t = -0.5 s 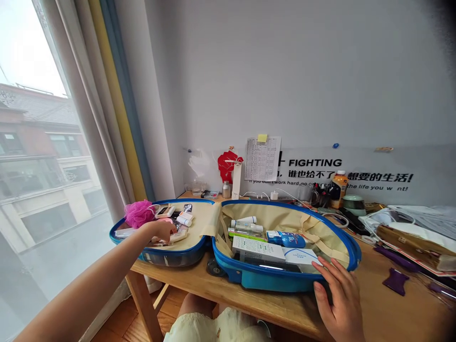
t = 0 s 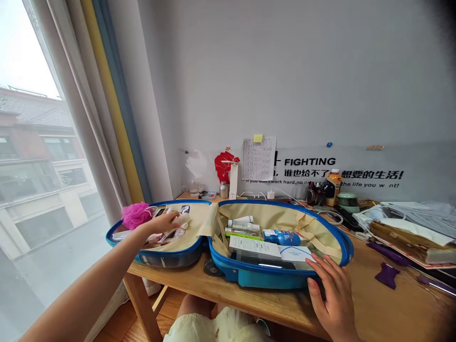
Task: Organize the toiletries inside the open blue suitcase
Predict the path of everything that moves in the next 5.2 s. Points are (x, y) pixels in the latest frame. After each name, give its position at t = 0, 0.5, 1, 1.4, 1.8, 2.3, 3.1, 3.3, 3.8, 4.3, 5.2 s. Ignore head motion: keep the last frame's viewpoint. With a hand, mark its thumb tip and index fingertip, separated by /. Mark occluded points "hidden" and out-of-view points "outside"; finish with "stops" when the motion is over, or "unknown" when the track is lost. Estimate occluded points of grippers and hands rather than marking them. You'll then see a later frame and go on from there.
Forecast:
small cream carton: (181, 219) (241, 226) stops
small white bottle: hidden (179, 226) (179, 226) (179, 226) (179, 226) (193, 203) (248, 233) (248, 235) (243, 234) stops
small white and orange carton: (180, 221) (180, 221) (180, 221) (180, 221) (180, 221) (180, 221) (180, 221) (180, 221) (180, 224) (180, 226) (227, 218)
left hand: (181, 225)/(182, 220) (240, 227)/(241, 219) (241, 229)/(240, 224) (203, 206)/(202, 201) (178, 229)/(180, 222) (195, 208)/(197, 204) (247, 236)/(248, 227) (246, 236)/(245, 232) (205, 209)/(201, 203) (194, 218)/(191, 213) unknown

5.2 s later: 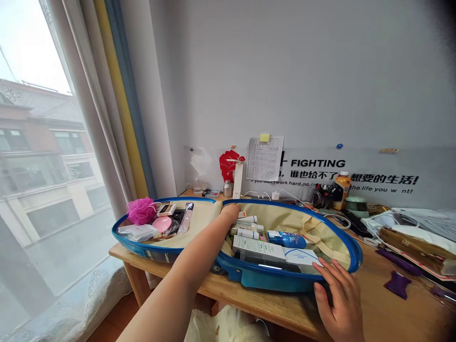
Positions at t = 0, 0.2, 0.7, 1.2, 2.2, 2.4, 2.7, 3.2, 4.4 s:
small white and orange carton: (231, 217) (240, 215) stops

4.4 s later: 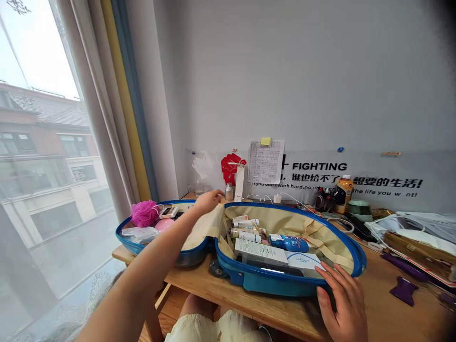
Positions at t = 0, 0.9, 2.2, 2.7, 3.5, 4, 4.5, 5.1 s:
pink oval sponge: (165, 225) (165, 225) (165, 225) (204, 219) (280, 207) (276, 252) (269, 260) (268, 260)
cotton swab box: (169, 211) hidden (302, 253) (306, 260) stops

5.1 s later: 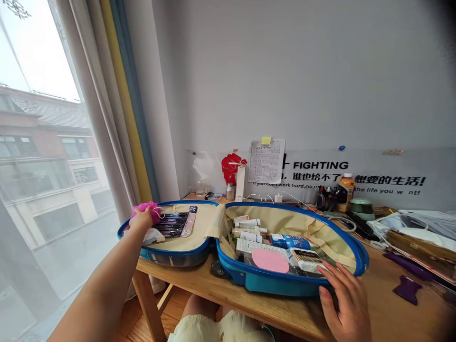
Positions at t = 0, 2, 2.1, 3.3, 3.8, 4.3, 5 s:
pink bath pouf: (147, 211) (301, 222) stops
toothbrush multipack: (173, 224) (173, 224) (173, 224) (173, 224) (173, 224) (171, 222) (169, 215)
white plastic packet: (152, 236) (152, 236) (140, 233) (276, 229) stops
left hand: (156, 217)/(150, 206) (183, 217)/(180, 212) (170, 227)/(167, 222) (271, 239)/(278, 226) (271, 219)/(269, 209) (183, 228)/(181, 220) (169, 220)/(176, 206)

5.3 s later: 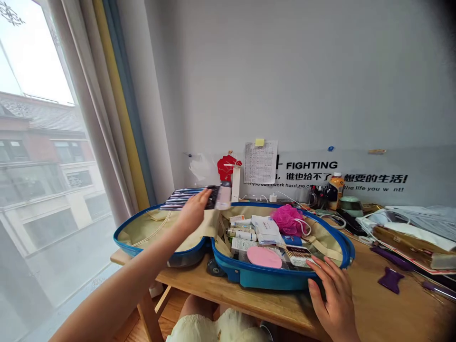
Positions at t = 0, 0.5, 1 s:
toothbrush multipack: (196, 199) (259, 231) (252, 238)
left hand: (197, 207)/(209, 191) (270, 232)/(276, 217) (287, 256)/(273, 233)

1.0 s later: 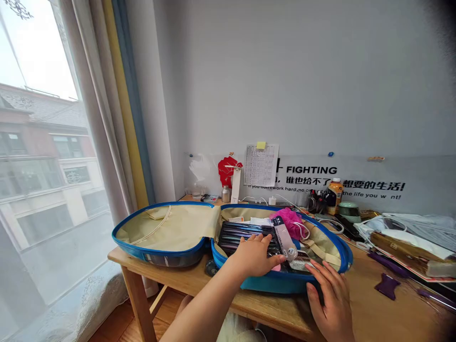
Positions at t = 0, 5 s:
toothbrush multipack: (255, 238) (260, 198)
left hand: (286, 259)/(272, 235) (190, 266)/(194, 251)
right hand: (309, 284)/(304, 265) (286, 200)/(284, 197)

